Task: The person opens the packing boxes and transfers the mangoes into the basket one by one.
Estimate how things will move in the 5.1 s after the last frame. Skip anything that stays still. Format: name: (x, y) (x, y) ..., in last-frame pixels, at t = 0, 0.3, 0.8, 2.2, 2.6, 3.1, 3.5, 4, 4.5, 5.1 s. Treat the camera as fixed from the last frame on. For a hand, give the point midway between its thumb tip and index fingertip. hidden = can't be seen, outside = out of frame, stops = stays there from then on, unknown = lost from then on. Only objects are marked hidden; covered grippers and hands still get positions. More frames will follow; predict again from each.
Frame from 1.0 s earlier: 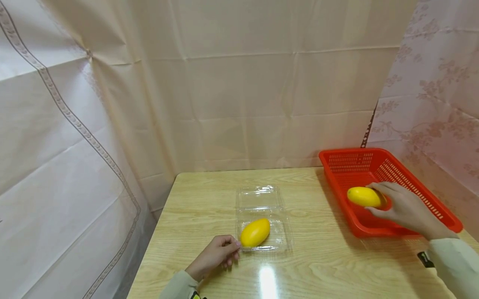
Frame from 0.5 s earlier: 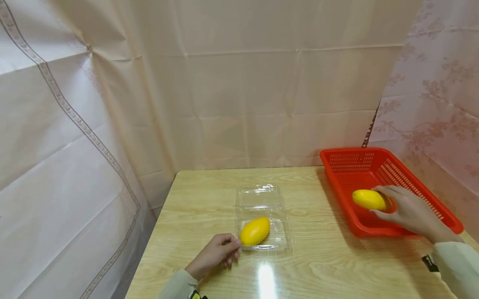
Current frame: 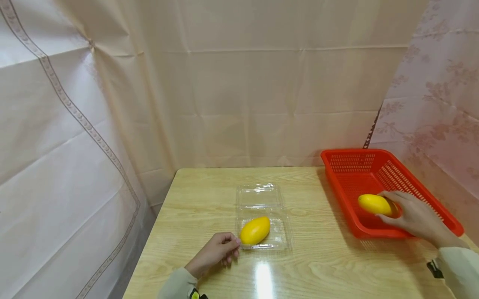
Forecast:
yellow mango: (376, 205) (380, 204) (386, 205) (390, 210) (389, 211) (390, 213) (397, 223) stops
right hand: (378, 208) (381, 207) (385, 208) (393, 213) (393, 215) (389, 213) (389, 204) (382, 199) (373, 199) (362, 199)

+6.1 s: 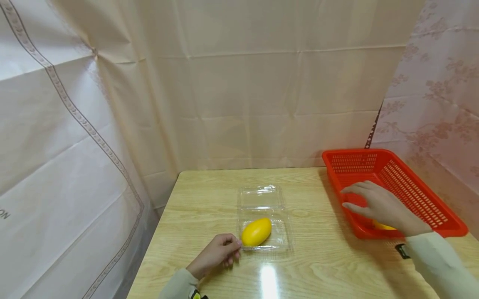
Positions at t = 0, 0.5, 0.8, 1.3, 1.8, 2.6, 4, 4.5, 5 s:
right hand: (343, 200) (332, 203) (324, 206) (310, 209) (301, 214) (285, 218) (265, 229) (261, 232) (257, 232)

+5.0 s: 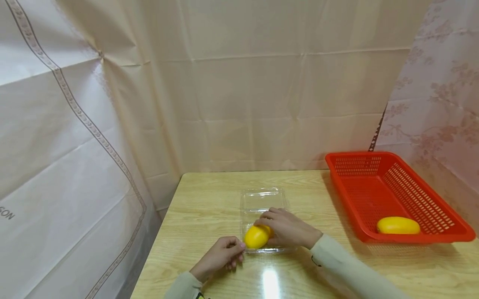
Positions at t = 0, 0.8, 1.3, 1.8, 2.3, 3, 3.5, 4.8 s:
yellow mango: (259, 236) (258, 236) (259, 235) (261, 234) (262, 231) (265, 228) (268, 224) (281, 216)
right hand: (260, 235) (261, 235) (262, 234) (263, 235) (265, 232) (268, 227) (271, 225) (284, 215)

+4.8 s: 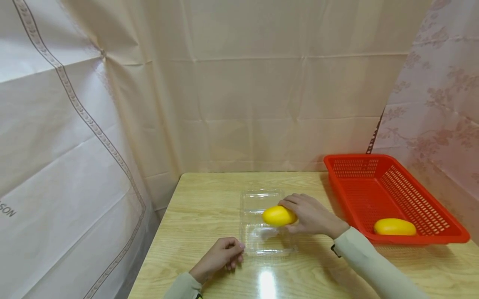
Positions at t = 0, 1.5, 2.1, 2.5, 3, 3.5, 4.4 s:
yellow mango: (280, 216) (300, 205) (310, 201) (317, 199) (328, 199) (337, 199) (354, 196)
right hand: (283, 216) (303, 206) (313, 202) (320, 201) (330, 200) (340, 202) (357, 200)

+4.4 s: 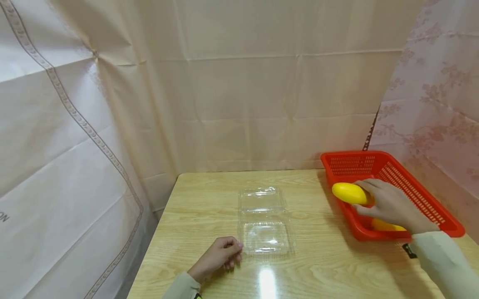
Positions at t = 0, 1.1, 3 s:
yellow mango: (351, 194) (375, 199) (384, 202)
right hand: (354, 197) (378, 203) (390, 211)

